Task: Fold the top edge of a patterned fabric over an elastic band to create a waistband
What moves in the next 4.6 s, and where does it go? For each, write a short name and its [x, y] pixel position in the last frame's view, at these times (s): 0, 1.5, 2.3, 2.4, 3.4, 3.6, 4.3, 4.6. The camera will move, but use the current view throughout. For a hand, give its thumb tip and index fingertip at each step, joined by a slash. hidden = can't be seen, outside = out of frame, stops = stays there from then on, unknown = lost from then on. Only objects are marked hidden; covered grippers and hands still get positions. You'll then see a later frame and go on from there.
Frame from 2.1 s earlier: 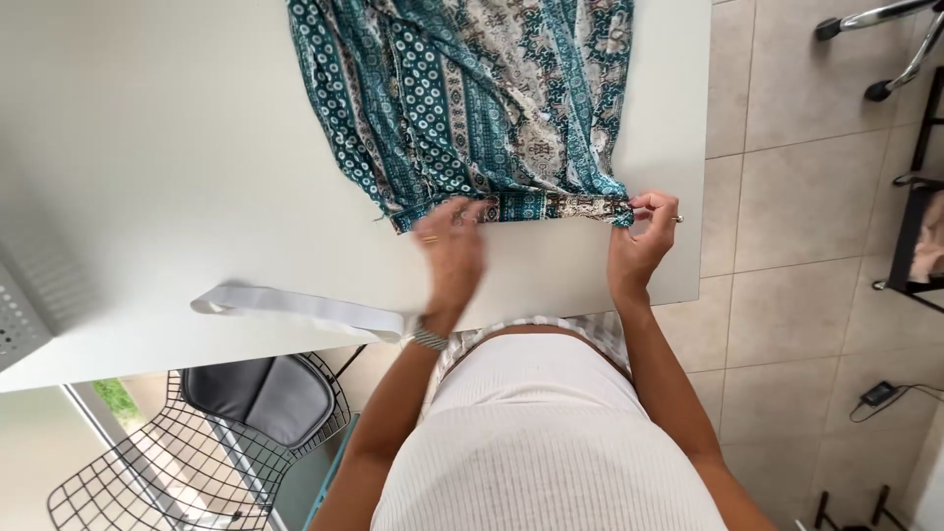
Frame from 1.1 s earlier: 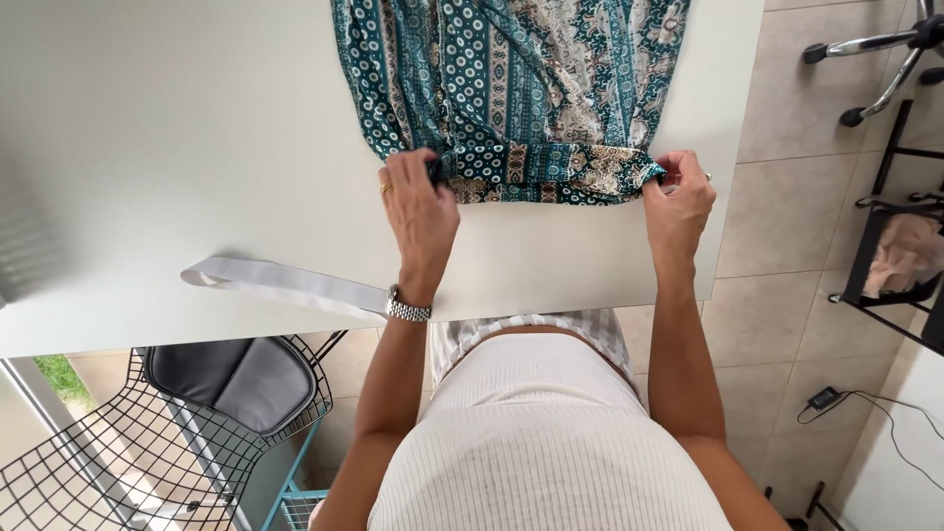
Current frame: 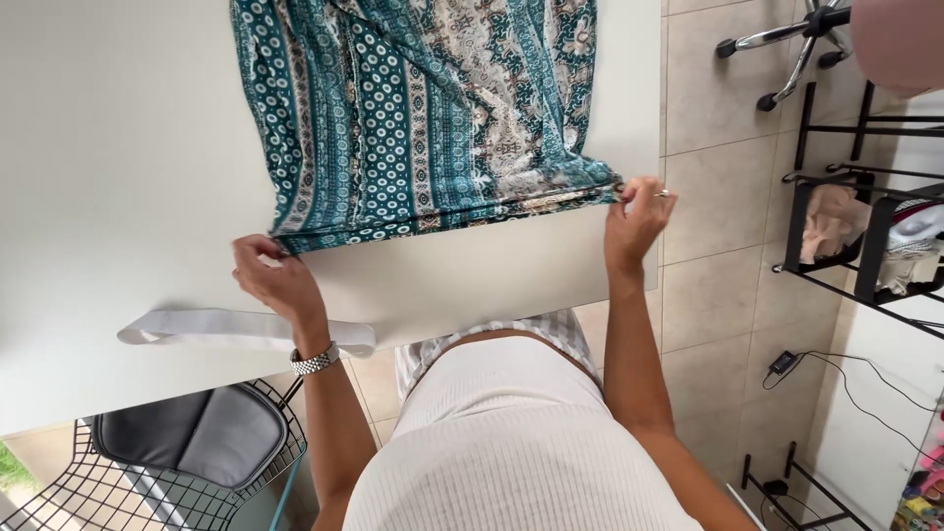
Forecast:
left hand: [272, 254]/[276, 257] [304, 253]/[308, 256] [334, 259]/[329, 251] [334, 258]/[330, 247] [327, 264]/[319, 232] [320, 263]/[313, 233] [285, 269]/[270, 248] [281, 270]/[268, 250]
right hand: [624, 189]/[627, 199] [597, 202]/[600, 204] [579, 239]/[579, 230] [576, 236]/[575, 229] [558, 207]/[556, 210] [583, 207]/[577, 208] [630, 189]/[632, 182] [638, 186]/[630, 176]

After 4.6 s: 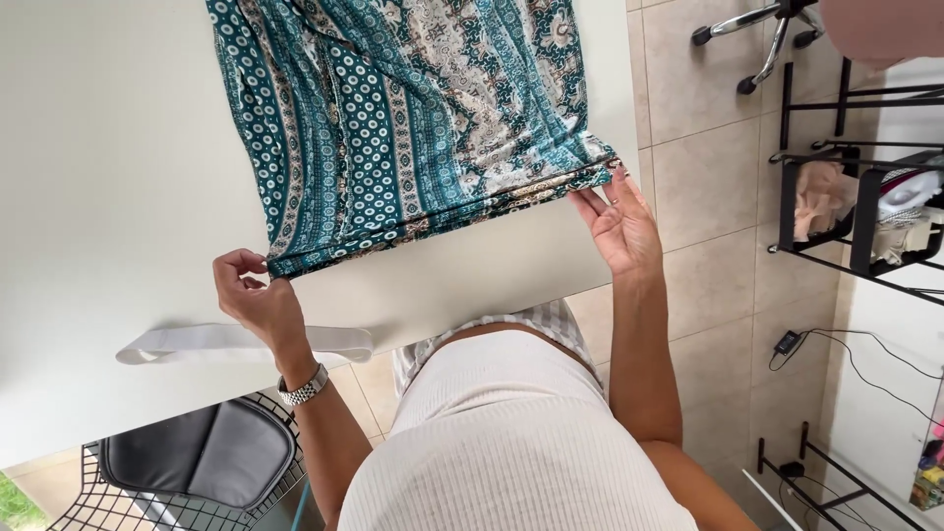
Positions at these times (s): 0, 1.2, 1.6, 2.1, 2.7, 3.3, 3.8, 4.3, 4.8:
teal patterned fabric garment: [410, 112] [421, 123] [418, 121] [420, 121] [416, 119] [419, 120] [418, 130] [407, 145] [424, 166]
left hand: [275, 284]/[260, 265] [385, 240]/[386, 221] [490, 202]/[483, 201] [486, 196]/[487, 197] [466, 225]/[470, 210] [374, 282]/[363, 276] [260, 301]/[274, 301] [317, 295]/[304, 293] [343, 301]/[338, 294]
right hand: [619, 175]/[611, 166] [548, 208]/[563, 193] [554, 203]/[559, 192] [556, 203]/[561, 190] [572, 210]/[570, 197] [564, 217]/[571, 210] [652, 213]/[655, 228] [560, 246]/[562, 253] [572, 252]/[575, 255]

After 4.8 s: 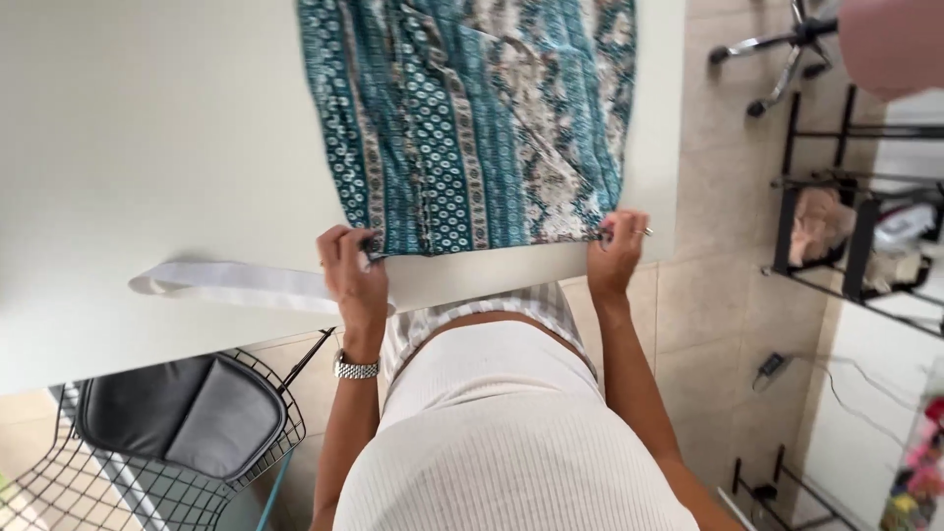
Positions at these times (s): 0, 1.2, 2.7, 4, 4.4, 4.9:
teal patterned fabric garment: [469, 115] [474, 86] [471, 97] [469, 96] [476, 89] [475, 56]
left hand: [371, 246]/[371, 234] [398, 229]/[378, 202] [350, 217]/[339, 222] [365, 226]/[361, 217] [366, 199]/[371, 183] [357, 140]/[342, 124]
right hand: [602, 224]/[606, 225] [600, 212]/[611, 194] [622, 204]/[624, 215] [610, 203]/[612, 199] [627, 184]/[622, 172] [630, 108]/[638, 111]

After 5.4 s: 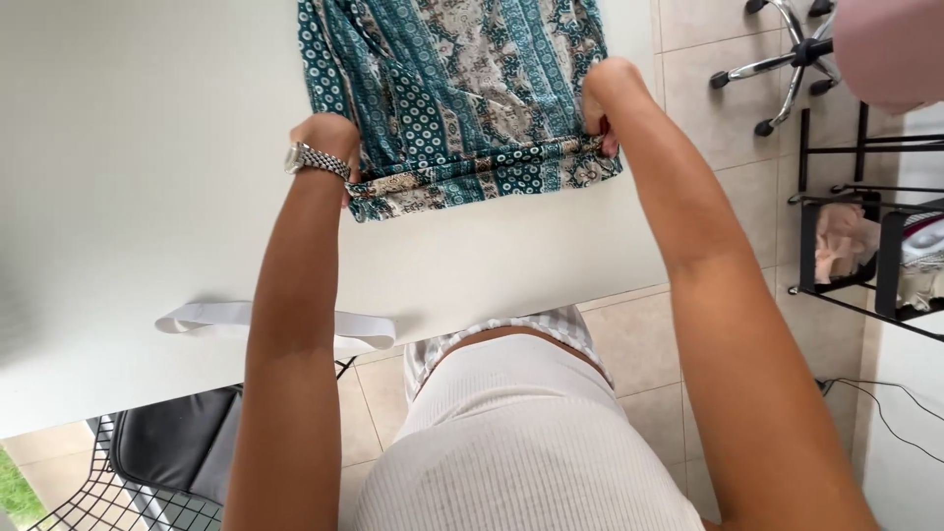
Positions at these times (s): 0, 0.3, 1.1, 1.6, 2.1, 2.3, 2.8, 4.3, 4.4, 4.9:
teal patterned fabric garment: [460, 94] [456, 87] [461, 142] [460, 137] [452, 138] [453, 137] [449, 134] [487, 126] [478, 123] [480, 125]
left hand: [335, 173]/[336, 158] [338, 201]/[337, 191] [364, 267]/[360, 253] [350, 260]/[347, 255] [302, 263]/[299, 259] [296, 266]/[299, 258] [313, 249]/[319, 250] [528, 246]/[571, 237] [525, 249]/[560, 235] [493, 238]/[538, 227]
right hand: [596, 135]/[611, 125] [617, 148]/[618, 172] [591, 226]/[599, 223] [607, 230]/[608, 227] [620, 231]/[621, 231] [623, 230]/[620, 236] [606, 232]/[597, 223] [573, 245]/[588, 244] [577, 246]/[587, 244] [584, 246]/[588, 245]

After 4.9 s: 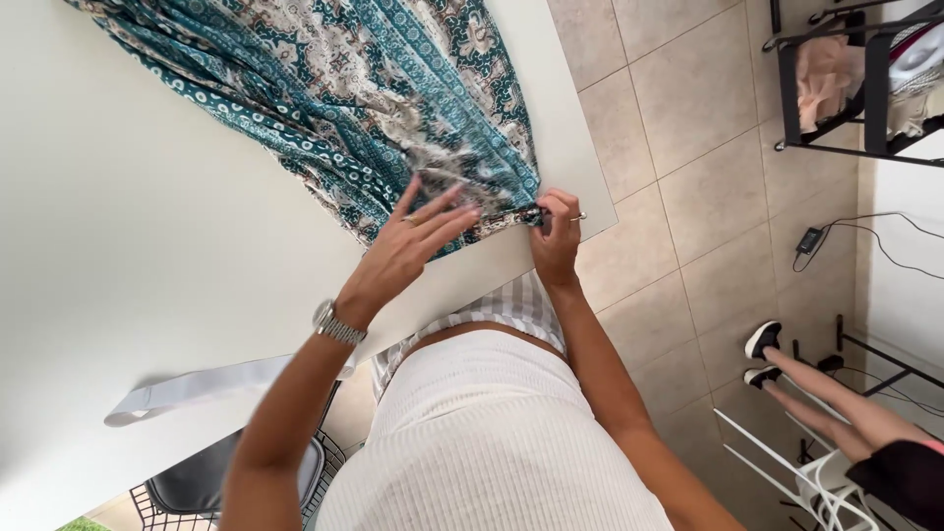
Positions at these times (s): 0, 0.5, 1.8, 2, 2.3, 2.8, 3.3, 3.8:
teal patterned fabric garment: [376, 106] [367, 135] [368, 110] [364, 112] [330, 43] outside [303, 2] outside
left hand: [432, 231]/[474, 210] [273, 319]/[231, 269] [249, 301]/[271, 296] [255, 300]/[274, 293] [175, 192]/[159, 152] [140, 99]/[113, 85] [151, 136]/[138, 108] [141, 63]/outside
right hand: [537, 202]/[539, 202] [559, 192]/[562, 195] [583, 162]/[573, 175] [576, 157]/[567, 173] [550, 22]/outside outside outside outside

